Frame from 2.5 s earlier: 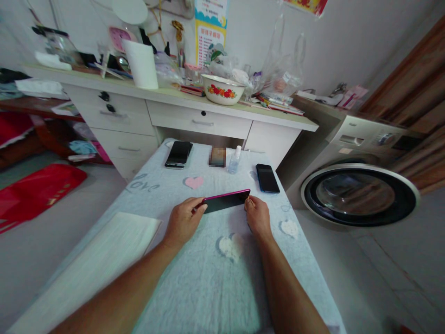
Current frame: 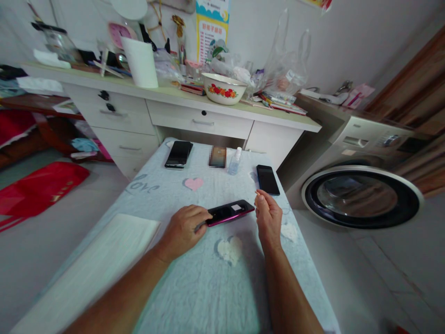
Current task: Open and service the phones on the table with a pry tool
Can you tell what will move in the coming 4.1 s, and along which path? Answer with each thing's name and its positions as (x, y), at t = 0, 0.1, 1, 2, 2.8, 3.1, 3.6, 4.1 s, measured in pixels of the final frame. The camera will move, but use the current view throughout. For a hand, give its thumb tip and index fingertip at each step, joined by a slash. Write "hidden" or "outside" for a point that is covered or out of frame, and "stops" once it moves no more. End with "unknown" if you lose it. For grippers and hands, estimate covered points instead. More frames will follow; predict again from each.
small thin pry tool: hidden (257, 193) (242, 202) hidden hidden hidden hidden hidden
left hand: (205, 223)/(213, 219) (205, 226)/(213, 223) (206, 228)/(212, 229) (213, 235)/(211, 213) (211, 234)/(211, 211) stops

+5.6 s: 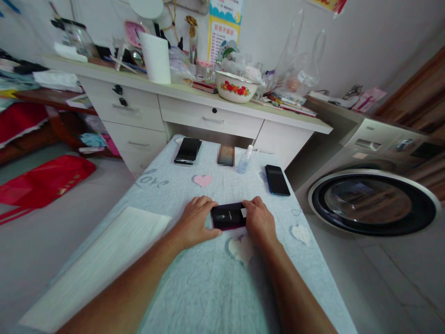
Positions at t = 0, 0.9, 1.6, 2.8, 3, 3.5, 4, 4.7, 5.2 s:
right hand: (249, 209)/(242, 205) (231, 210)/(227, 208) (241, 209)/(235, 204) (255, 204)/(250, 207) (252, 206)/(245, 207) (240, 209)/(234, 207) (237, 210)/(230, 207) (238, 209)/(233, 210) (228, 210)/(225, 211)

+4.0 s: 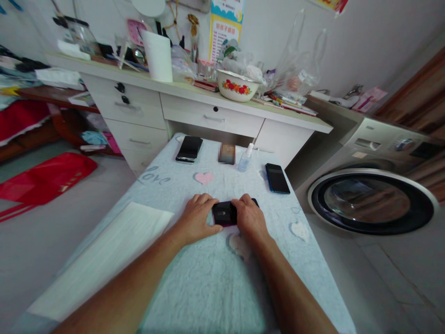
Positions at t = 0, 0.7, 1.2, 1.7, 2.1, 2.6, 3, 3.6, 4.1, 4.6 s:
right hand: (238, 207)/(231, 204) (238, 206)/(234, 207) (229, 207)/(226, 208) (227, 208)/(223, 206) (234, 206)/(229, 207) (227, 209)/(222, 207) stops

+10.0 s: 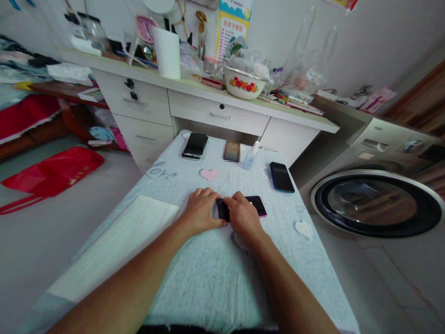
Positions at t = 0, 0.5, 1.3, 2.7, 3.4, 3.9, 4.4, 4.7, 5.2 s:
right hand: (230, 206)/(224, 204) (230, 206)/(225, 205) (234, 203)/(230, 205) (240, 202)/(235, 202) (237, 203)/(233, 204) stops

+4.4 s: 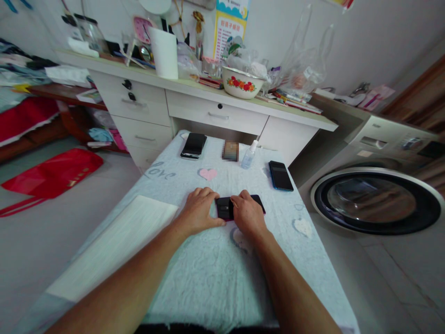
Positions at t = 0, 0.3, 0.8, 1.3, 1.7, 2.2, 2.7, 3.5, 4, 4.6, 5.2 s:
small thin pry tool: (232, 201) (233, 201) (232, 201) (232, 201) (228, 204) (228, 204) (230, 205) (235, 205) (225, 213) (222, 219) (229, 208)
right hand: (235, 201)/(231, 202) (235, 201)/(230, 201) (235, 201)/(231, 201) (234, 202)/(230, 204) (232, 205)/(229, 207) (232, 205)/(229, 206) (235, 206)/(230, 207) (238, 205)/(233, 207) (229, 215)/(226, 220) (227, 221)/(223, 226) (233, 213)/(229, 217)

